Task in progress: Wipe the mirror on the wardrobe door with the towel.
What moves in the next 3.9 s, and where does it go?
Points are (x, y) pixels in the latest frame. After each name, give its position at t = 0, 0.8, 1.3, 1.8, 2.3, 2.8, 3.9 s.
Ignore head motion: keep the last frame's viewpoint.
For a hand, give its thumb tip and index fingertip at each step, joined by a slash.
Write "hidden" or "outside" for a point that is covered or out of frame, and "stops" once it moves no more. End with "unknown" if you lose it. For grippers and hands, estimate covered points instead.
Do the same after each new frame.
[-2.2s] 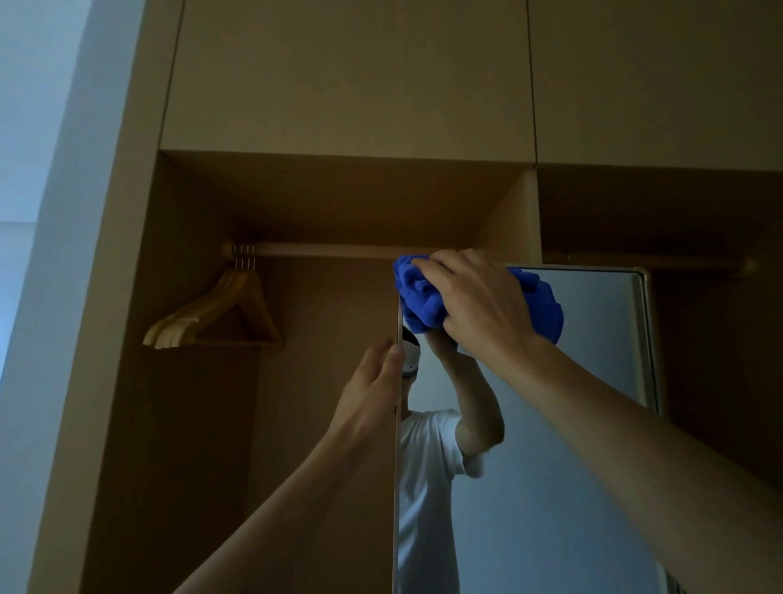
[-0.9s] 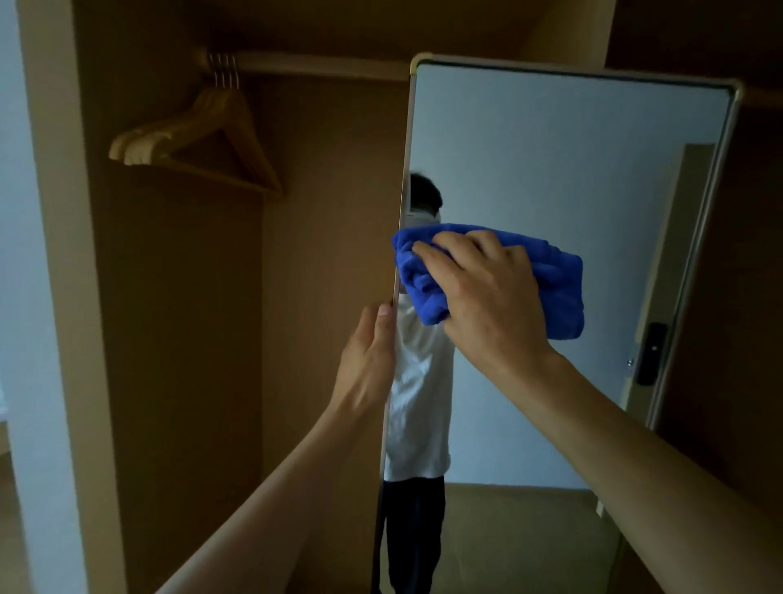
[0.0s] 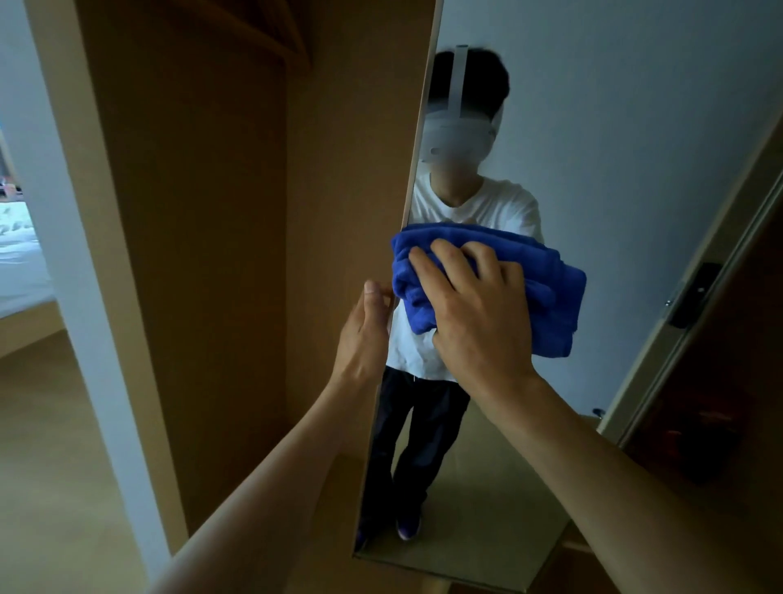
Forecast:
blue towel: (488, 290) (470, 383) (455, 420) (434, 484) (417, 524) (410, 558) outside
left hand: (370, 273)/(408, 291) (356, 370)/(387, 372) (350, 433)/(376, 434) (346, 448)/(378, 450) (345, 488)/(372, 484) (339, 504)/(367, 509) (351, 519)/(364, 511)
right hand: (449, 293)/(428, 252) (431, 387)/(414, 342) (422, 426)/(404, 382) (407, 485)/(393, 447) (390, 521)/(384, 485) (383, 553)/(377, 522) outside

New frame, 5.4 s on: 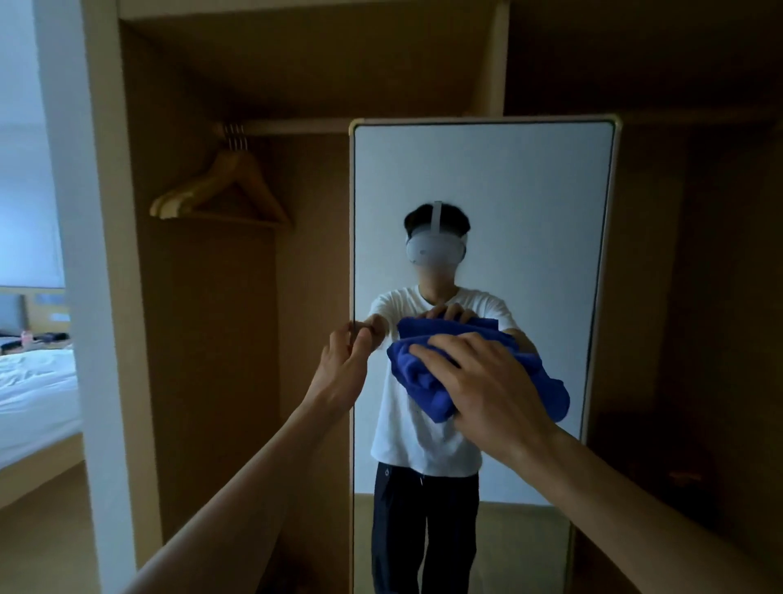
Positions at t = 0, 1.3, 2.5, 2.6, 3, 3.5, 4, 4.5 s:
blue towel: (475, 378) (485, 156) (473, 271) (473, 285) (466, 340) (457, 401) (453, 474) (450, 568)
left hand: (373, 318)/(369, 328) (374, 208)/(354, 200) (379, 293)/(347, 267) (380, 301)/(347, 275) (382, 340)/(346, 311) (379, 402)/(348, 367) (377, 446)/(348, 410) (372, 488)/(346, 450)
right hand: (452, 402)/(423, 353) (454, 170)/(427, 126) (440, 285)/(423, 246) (440, 296)/(422, 258) (435, 352)/(418, 312) (429, 406)/(414, 371) (426, 478)/(413, 443) (423, 577)/(412, 539)

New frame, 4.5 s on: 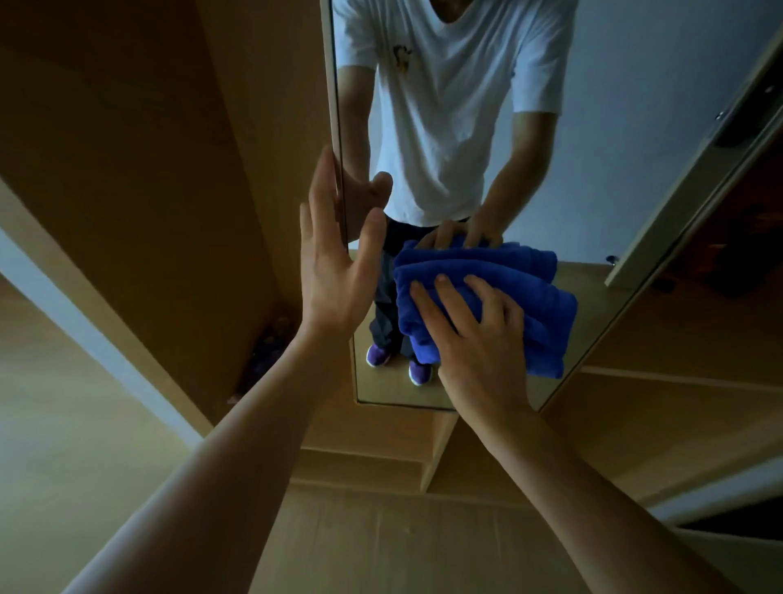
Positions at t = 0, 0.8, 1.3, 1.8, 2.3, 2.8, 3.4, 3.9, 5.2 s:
blue towel: (483, 315) (455, 384) (445, 414) (447, 442) (497, 429) (547, 363) outside hidden hidden
left hand: (373, 211)/(324, 153) (369, 298)/(356, 285) (367, 328)/(355, 307) (367, 334)/(356, 318) (384, 345)/(349, 302) (436, 371)/(423, 299) (740, 138)/outside unknown
right hand: (445, 324)/(430, 283) (429, 391)/(413, 356) (423, 421)/(408, 387) (425, 455)/(410, 422) (472, 432)/(446, 396) (512, 400)/(494, 332) outside unknown

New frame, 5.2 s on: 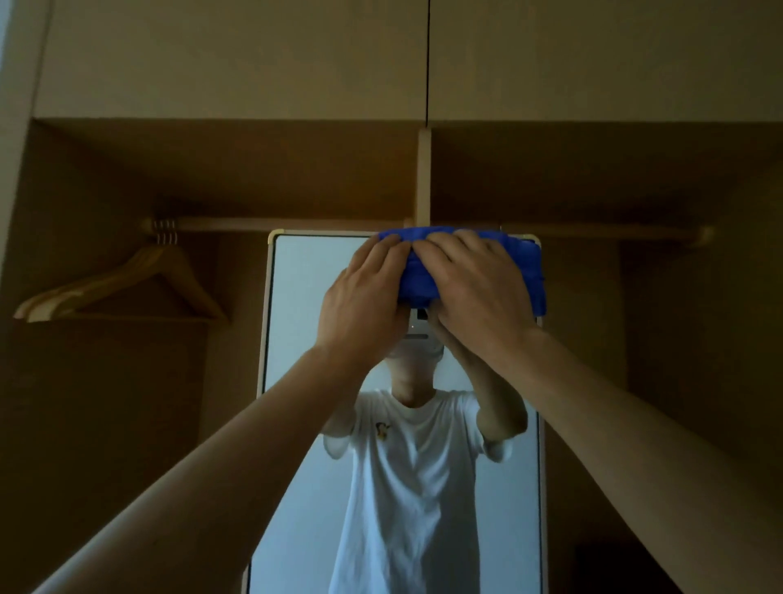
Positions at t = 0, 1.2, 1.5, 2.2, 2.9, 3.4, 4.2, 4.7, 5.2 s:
blue towel: (458, 269) (453, 427) (449, 491) outside outside outside outside outside outside
left hand: (402, 296)/(405, 244) (391, 458)/(393, 406) (394, 525)/(390, 465) outside outside outside outside outside outside
right hand: (437, 293)/(424, 251) (431, 442)/(416, 405) (432, 512)/(418, 465) outside outside outside outside outside outside/(498, 593)

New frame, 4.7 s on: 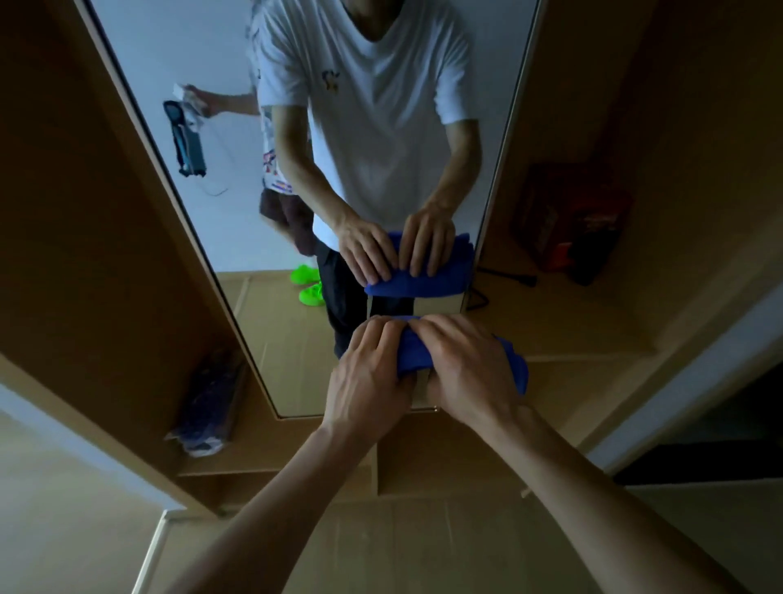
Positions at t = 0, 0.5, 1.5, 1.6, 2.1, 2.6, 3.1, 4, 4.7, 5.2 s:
blue towel: (447, 352) (505, 151) hidden hidden hidden outside outside (500, 91) (460, 273) (446, 341)
left hand: (410, 369)/(407, 328) (428, 184)/(436, 108) unknown
right hand: (430, 367)/(414, 328) (486, 163)/(458, 97) unknown

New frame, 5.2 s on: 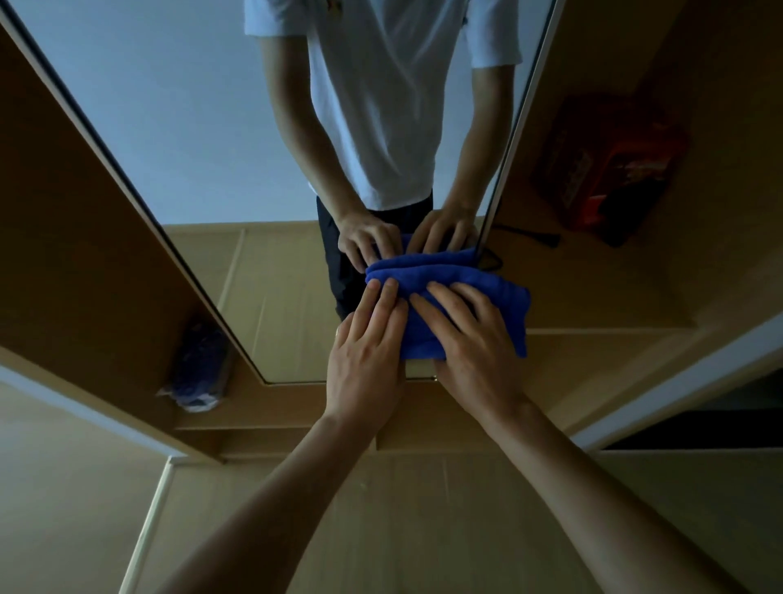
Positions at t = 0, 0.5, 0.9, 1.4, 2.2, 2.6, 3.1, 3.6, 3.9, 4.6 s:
blue towel: (449, 312) (441, 351) (434, 376) (429, 402) (416, 408) (414, 320) outside hidden hidden hidden
left hand: (396, 345)/(395, 294) (396, 376)/(395, 333) (393, 401)/(393, 360) (391, 422)/(395, 385) (389, 419)/(387, 367) (368, 316)/(342, 234) unknown
right hand: (434, 335)/(425, 294) (438, 365)/(420, 334) (425, 387)/(415, 361) (422, 417)/(410, 387) (416, 419)/(408, 381) (400, 326)/(403, 283) outside unknown

